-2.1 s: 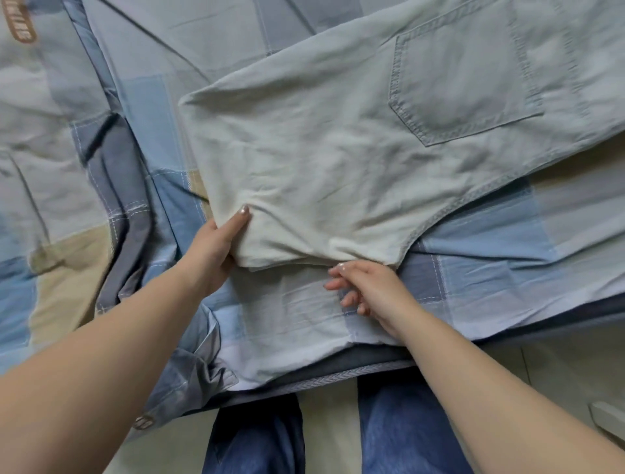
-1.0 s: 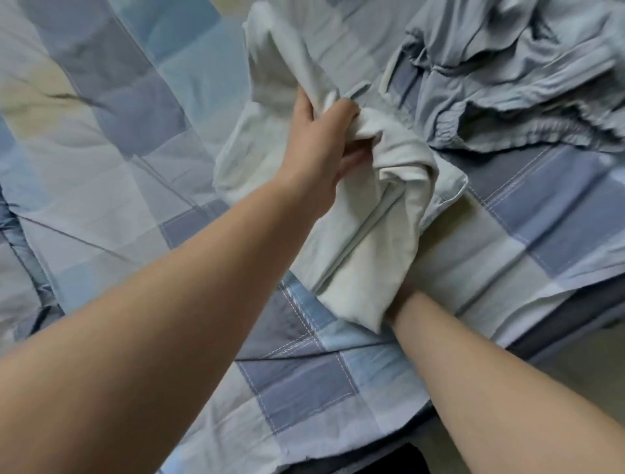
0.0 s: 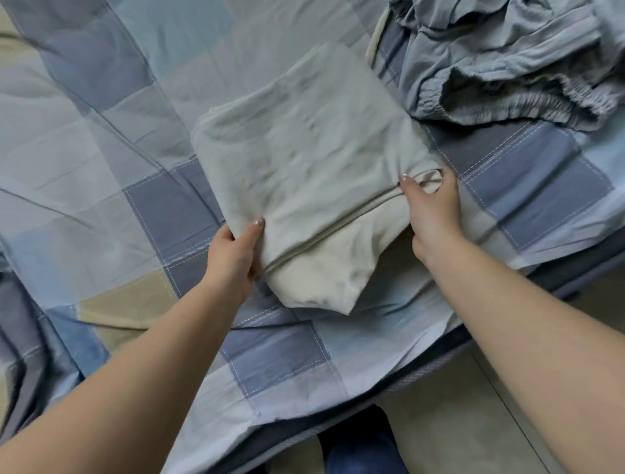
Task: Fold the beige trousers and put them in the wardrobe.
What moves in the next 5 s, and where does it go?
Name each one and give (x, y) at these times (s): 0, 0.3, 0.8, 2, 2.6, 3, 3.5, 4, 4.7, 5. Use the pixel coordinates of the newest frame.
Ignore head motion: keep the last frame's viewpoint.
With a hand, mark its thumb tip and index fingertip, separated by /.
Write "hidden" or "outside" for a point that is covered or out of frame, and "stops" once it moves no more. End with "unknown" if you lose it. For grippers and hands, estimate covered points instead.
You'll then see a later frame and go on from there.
beige trousers: (317, 181) (314, 290) (311, 309) (318, 314) (318, 314) (325, 308) (340, 377) hidden hidden hidden
left hand: (260, 222)/(257, 220) (246, 320)/(247, 312) (248, 306)/(252, 306) (297, 278)/(278, 235) (291, 344)/(276, 308) (244, 300)/(240, 298) (247, 336)/(248, 316) unknown
right hand: (400, 176)/(421, 164) (389, 333)/(408, 319) (385, 258)/(390, 271) (331, 276)/(339, 233) (364, 350)/(379, 308) (386, 277)/(397, 269) (423, 387)/(409, 362) unknown

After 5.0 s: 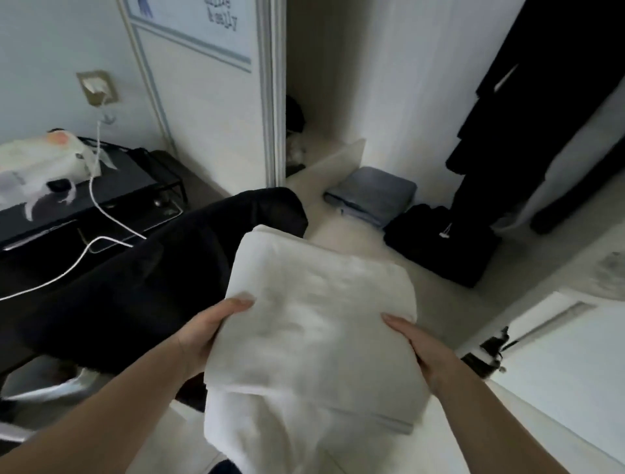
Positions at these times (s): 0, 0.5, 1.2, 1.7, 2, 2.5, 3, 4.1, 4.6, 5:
beige trousers: (314, 347) (364, 264) (384, 222) (402, 197) (396, 181) (389, 190) stops
left hand: (253, 311)/(264, 315) (331, 226)/(336, 240) (362, 192)/(364, 202) (389, 170)/(388, 178) (382, 158)/(381, 167) (381, 180)/(382, 165) (379, 183)/(377, 175) (369, 195)/(366, 190) (372, 180)/(370, 185) (311, 142)/(311, 142)
right hand: (377, 322)/(368, 322) (413, 270)/(405, 278) (421, 227)/(413, 238) (436, 207)/(428, 218) (428, 184)/(421, 189) (411, 187)/(429, 175) (404, 197)/(417, 191) (390, 200)/(398, 200) (389, 188)/(395, 185) (330, 154)/(326, 142)

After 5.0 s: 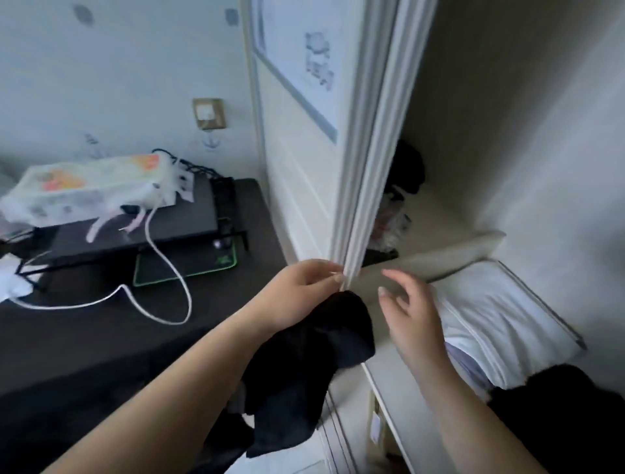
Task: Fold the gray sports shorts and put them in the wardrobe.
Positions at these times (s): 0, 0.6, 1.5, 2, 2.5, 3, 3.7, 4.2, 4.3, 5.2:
left hand: (344, 279)/(346, 274) outside outside outside outside outside unknown
right hand: (378, 290)/(377, 271) outside outside outside outside outside outside unknown

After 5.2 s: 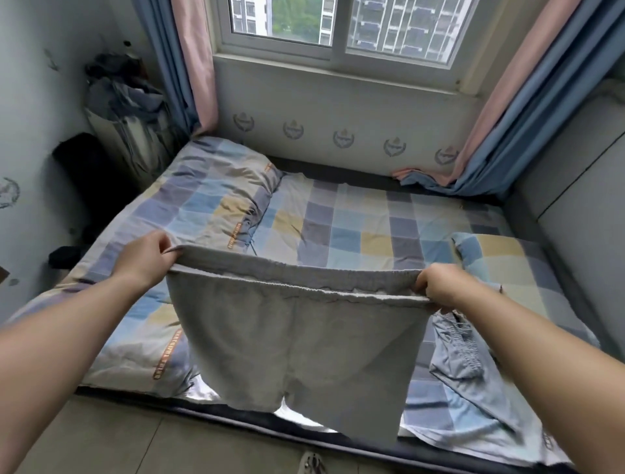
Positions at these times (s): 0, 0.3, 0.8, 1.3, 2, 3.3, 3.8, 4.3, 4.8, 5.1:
gray sports shorts: (298, 337) (323, 282) (323, 201) (299, 288) (299, 317) (286, 308) (314, 316) (335, 322) (340, 321) (341, 323)
left hand: (179, 250)/(166, 256) (225, 205)/(233, 203) (231, 180)/(245, 168) (230, 312)/(241, 310) (232, 354)/(232, 355) (261, 349)/(269, 330) (315, 353)/(320, 331) (356, 371)/(362, 351) (310, 365)/(311, 356) (307, 370)/(302, 370)
right hand: (435, 290)/(419, 296) (429, 221)/(410, 222) (414, 192)/(406, 181) (362, 331)/(349, 331) (308, 352)/(308, 346) (256, 290)/(255, 286) (321, 282)/(320, 269) (365, 312)/(370, 301) (354, 376)/(355, 378) (349, 374)/(345, 376)

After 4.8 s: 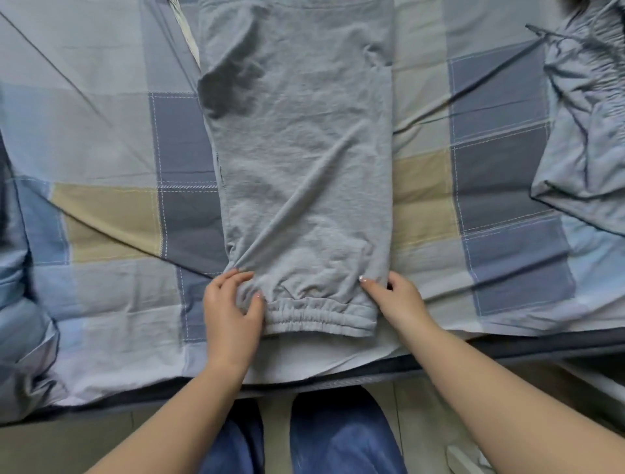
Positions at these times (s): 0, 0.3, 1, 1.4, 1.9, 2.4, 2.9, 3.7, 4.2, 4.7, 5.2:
gray sports shorts: (301, 166) (305, 173) (304, 293) (302, 254) (305, 182) (306, 183) (306, 208) stops
left hand: (257, 291)/(253, 271) (255, 300)/(248, 292) (230, 432)/(230, 423) (233, 283)/(244, 295) (218, 122)/(223, 125) (230, 263)/(230, 259) (217, 261)/(209, 256) (294, 162)/(300, 128) (291, 193)/(279, 145) (288, 246)/(265, 205) (233, 226)/(193, 201)
right hand: (360, 276)/(362, 276) (347, 278)/(340, 280) (359, 422)/(350, 421) (404, 308)/(395, 292) (393, 117)/(386, 122) (378, 253)/(381, 255) (384, 251)/(400, 232) (320, 160)/(319, 122) (326, 189)/(331, 148) (334, 257)/(342, 218) (392, 212)/(415, 190)

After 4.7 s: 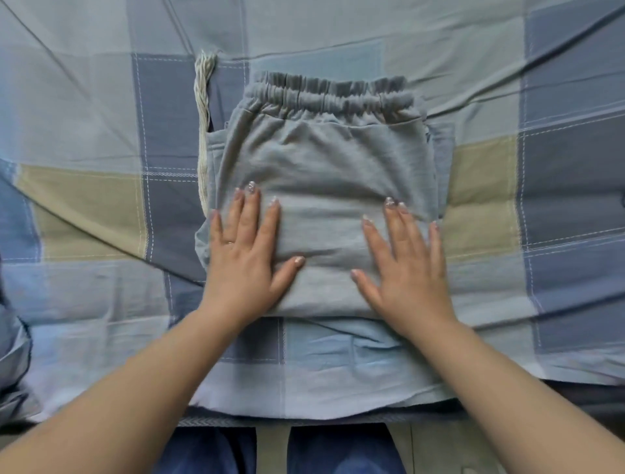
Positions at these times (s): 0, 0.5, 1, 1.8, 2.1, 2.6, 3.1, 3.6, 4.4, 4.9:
gray sports shorts: (327, 200) (327, 200) (326, 222) hidden hidden hidden hidden hidden hidden hidden
left hand: (299, 256)/(272, 204) (232, 230)/(186, 197) (277, 233)/(264, 212) unknown
right hand: (354, 270)/(367, 222) (432, 218)/(461, 190) (380, 231)/(396, 190) unknown

